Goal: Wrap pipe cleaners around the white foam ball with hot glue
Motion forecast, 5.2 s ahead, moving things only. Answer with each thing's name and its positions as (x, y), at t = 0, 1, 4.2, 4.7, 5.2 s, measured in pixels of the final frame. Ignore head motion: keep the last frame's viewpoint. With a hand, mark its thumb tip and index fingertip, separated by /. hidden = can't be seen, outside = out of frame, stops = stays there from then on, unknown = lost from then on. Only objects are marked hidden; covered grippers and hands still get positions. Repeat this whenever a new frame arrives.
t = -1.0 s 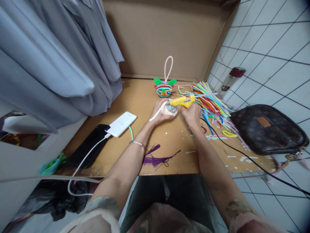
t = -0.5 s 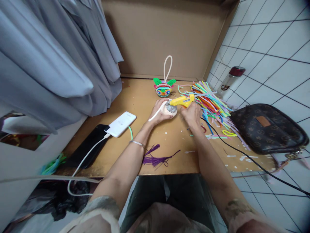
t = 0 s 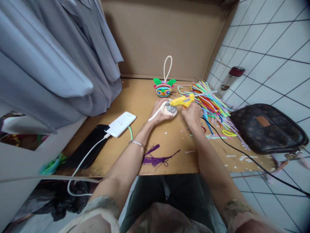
yellow hot glue gun: (184, 100) (184, 100) (183, 101) (184, 101) (192, 100)

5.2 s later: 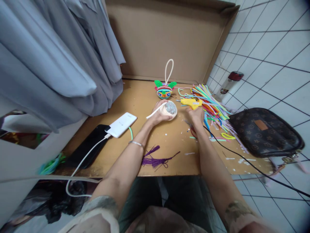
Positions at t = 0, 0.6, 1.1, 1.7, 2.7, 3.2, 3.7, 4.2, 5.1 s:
yellow hot glue gun: (192, 103) (183, 111) (192, 117) stops
cream pipe cleaner: (155, 111) (158, 111) (182, 107) (183, 107) (178, 109) (176, 110) stops
left hand: (170, 118)/(168, 102) (172, 118)/(170, 103) (172, 118)/(170, 103) (172, 118)/(169, 103) (169, 116)/(169, 103) (167, 106)/(168, 103) stops
right hand: (187, 109)/(190, 110) (186, 109)/(190, 104) (174, 105)/(170, 105) (172, 108)/(172, 110) (170, 111)/(169, 112) stops

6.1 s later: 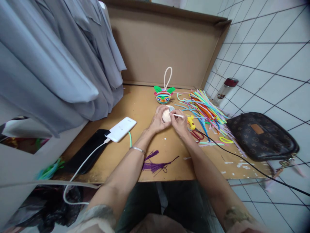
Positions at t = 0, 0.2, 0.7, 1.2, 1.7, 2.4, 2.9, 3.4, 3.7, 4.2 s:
cream pipe cleaner: (177, 115) (178, 116) (179, 115) (173, 116) (174, 118) (173, 115) (169, 113) (168, 114) hidden hidden
left hand: (172, 121)/(169, 109) (172, 122)/(169, 110) (174, 125)/(170, 110) (172, 121)/(167, 108) (174, 126)/(171, 111) (173, 125)/(170, 110) (172, 122)/(166, 108) (171, 123)/(167, 109) (171, 121)/(163, 107) (170, 121)/(162, 107)
right hand: (171, 113)/(170, 116) (171, 113)/(170, 115) (172, 112)/(171, 115) (172, 115)/(170, 113) (179, 109)/(174, 110) (172, 109)/(167, 109) (170, 107)/(167, 105) (170, 110)/(169, 106) (165, 113)/(169, 105) (163, 113)/(168, 106)

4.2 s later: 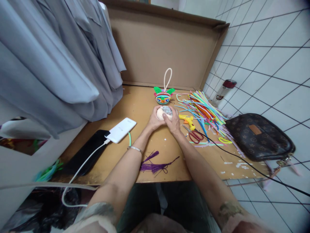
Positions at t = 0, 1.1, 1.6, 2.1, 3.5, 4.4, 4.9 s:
yellow hot glue gun: (187, 120) (187, 120) (186, 118) (192, 108) (185, 109) stops
right hand: (163, 114)/(168, 107) (169, 112)/(169, 105) (184, 120)/(191, 120) (189, 113)/(196, 111) (183, 115)/(187, 113) stops

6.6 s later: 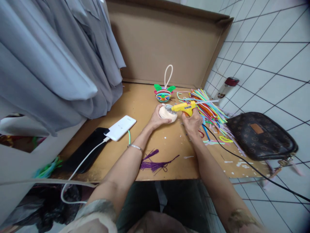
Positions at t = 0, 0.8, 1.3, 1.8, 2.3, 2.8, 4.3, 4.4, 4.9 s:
yellow hot glue gun: (185, 107) (185, 107) (185, 107) (185, 107) (184, 107) (185, 106) (189, 113) (188, 114) (190, 121)
left hand: (171, 121)/(166, 106) (171, 121)/(166, 106) (171, 121)/(166, 106) (171, 121)/(165, 106) (171, 121)/(165, 106) (172, 121)/(166, 106) (171, 123)/(167, 107) (171, 123)/(167, 107) (172, 125)/(172, 109)
right hand: (185, 113)/(188, 111) (184, 113)/(188, 111) (185, 113)/(188, 111) (184, 112)/(187, 110) (184, 112)/(187, 110) (185, 113)/(188, 110) (187, 116)/(190, 118) (186, 118)/(191, 118) (172, 114)/(171, 105)

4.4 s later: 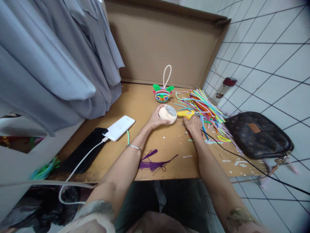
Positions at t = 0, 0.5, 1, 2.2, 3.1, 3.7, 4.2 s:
foam ball wrapped in cream pipe cleaners: (168, 114) (168, 116) (161, 111) (169, 116) (167, 115) (167, 113) (167, 116)
yellow hot glue gun: (186, 114) (188, 121) (183, 118) hidden (192, 122) stops
cream pipe cleaner: hidden hidden hidden (181, 112) (176, 118) hidden hidden
left hand: (169, 123)/(166, 107) (171, 125)/(170, 109) (164, 116)/(157, 103) (170, 125)/(169, 108) (169, 124)/(168, 108) (167, 121)/(168, 108) (166, 110)/(166, 109)
right hand: (184, 118)/(190, 118) (170, 114)/(170, 105) (185, 119)/(188, 115) (177, 111)/(175, 112) (172, 116)/(169, 117) (170, 118)/(168, 119) (168, 120)/(166, 120)

